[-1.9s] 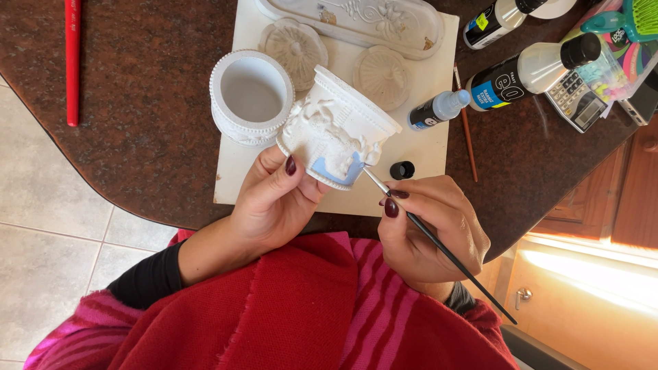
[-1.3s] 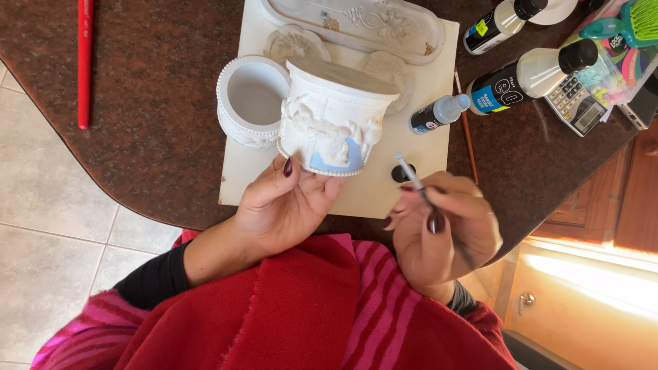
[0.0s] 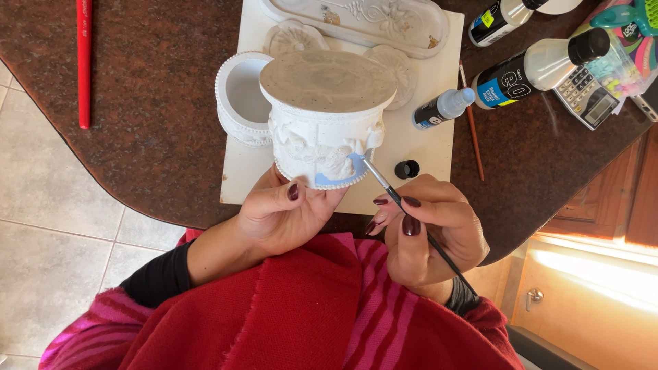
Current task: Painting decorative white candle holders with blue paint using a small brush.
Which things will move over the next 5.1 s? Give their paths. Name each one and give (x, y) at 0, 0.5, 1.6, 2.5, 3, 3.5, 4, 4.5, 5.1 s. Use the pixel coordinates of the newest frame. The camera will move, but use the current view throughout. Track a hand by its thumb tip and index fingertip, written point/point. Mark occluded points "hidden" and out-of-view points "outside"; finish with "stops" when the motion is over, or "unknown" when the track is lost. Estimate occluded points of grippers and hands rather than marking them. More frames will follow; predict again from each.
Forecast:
white embossed candle holder with blue patch: (326, 117) (326, 118) (327, 119) (328, 120) (328, 120) (331, 122) (330, 122) (334, 127) (343, 123)
small black-handled paintbrush: (424, 230) (422, 227) (426, 225) (428, 225) (431, 223) (431, 228) (430, 239) (539, 177) (467, 173)
left hand: (298, 186)/(331, 122) (298, 187)/(330, 126) (298, 186)/(332, 125) (298, 186)/(331, 125) (296, 186)/(331, 123) (297, 188)/(331, 124) (297, 189)/(331, 124) (302, 191)/(329, 144) (312, 177)/(333, 139)
right hand: (417, 214)/(413, 199) (416, 216)/(413, 200) (424, 217)/(419, 201) (423, 213)/(420, 200) (428, 207)/(423, 195) (428, 218)/(424, 207) (422, 223)/(420, 212) (512, 169)/(497, 168) (434, 167)/(430, 166)

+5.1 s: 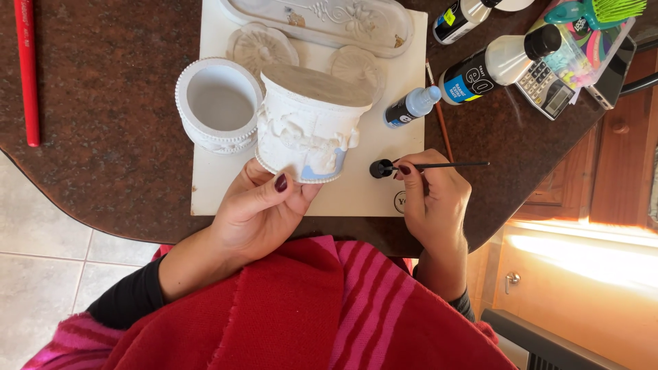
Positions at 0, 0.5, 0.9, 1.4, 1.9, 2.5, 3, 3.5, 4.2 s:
small black-handled paintbrush: (437, 165) (475, 239) (416, 252) (411, 244) (411, 245) (416, 252) (412, 252) (412, 255) (423, 246)
right hand: (405, 162)/(401, 161) (442, 219)/(450, 208) (382, 211)/(381, 208) (377, 206)/(377, 195) (377, 205)/(377, 199) (376, 212)/(377, 205) (372, 214)/(375, 205) (376, 213)/(378, 205) (383, 211)/(381, 202)

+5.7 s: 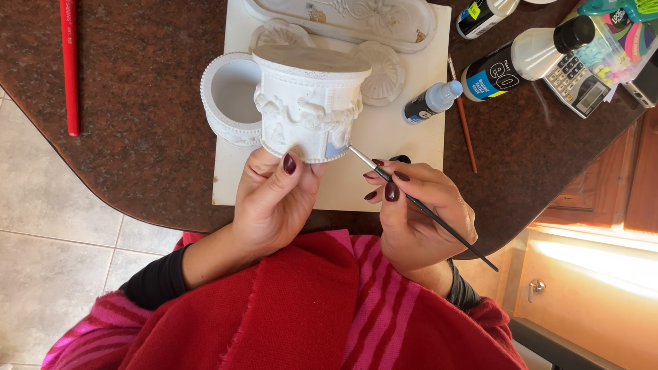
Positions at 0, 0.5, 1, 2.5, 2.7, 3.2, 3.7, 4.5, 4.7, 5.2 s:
white embossed candle holder with blue patch: (309, 104) (309, 104) (309, 104) (330, 115) (333, 117) (336, 118) (338, 123) (343, 129) stops
small black-handled paintbrush: (423, 208) (420, 211) (418, 211) (475, 163) (467, 160) (468, 161) (528, 216) (437, 245) stops
left hand: (289, 161)/(310, 142) (292, 163)/(313, 138) (295, 167)/(315, 139) (279, 143)/(321, 107) (273, 146)/(316, 107) (280, 143)/(318, 112) (276, 140)/(323, 119) (284, 148)/(321, 123) stops
right hand: (391, 180)/(400, 173) (390, 184)/(398, 177) (390, 186)/(397, 179) (432, 154)/(430, 156) (427, 156)/(425, 156) (427, 157)/(425, 157) (505, 202)/(510, 191) (407, 212)/(410, 202) (407, 216)/(414, 207) (409, 217)/(418, 207)

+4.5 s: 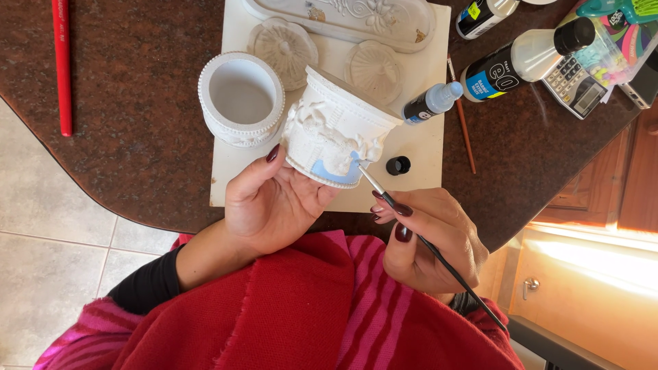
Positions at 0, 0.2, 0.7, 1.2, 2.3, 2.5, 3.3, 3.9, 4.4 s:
small black-handled paintbrush: (433, 248) (435, 250) (438, 249) (436, 251) (435, 257) (436, 256) (446, 251) (447, 252) (446, 245)

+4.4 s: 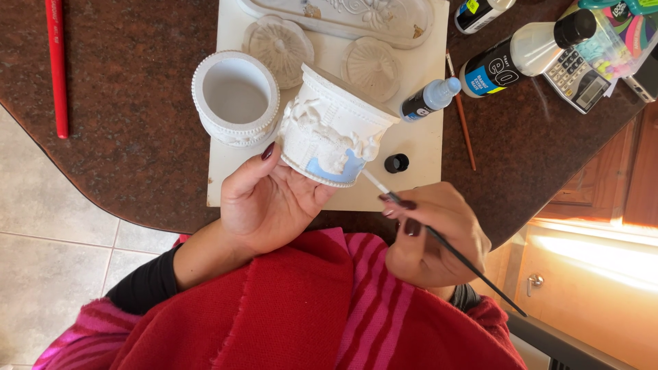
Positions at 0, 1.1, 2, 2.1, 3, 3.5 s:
small black-handled paintbrush: (443, 242) (470, 209) (475, 222) (467, 244) (433, 248) (430, 248)
right hand: (412, 213)/(411, 201) (435, 199)/(430, 186) (444, 214)/(443, 191) (436, 224)/(442, 211) (405, 221)/(404, 210) (400, 222)/(398, 210)

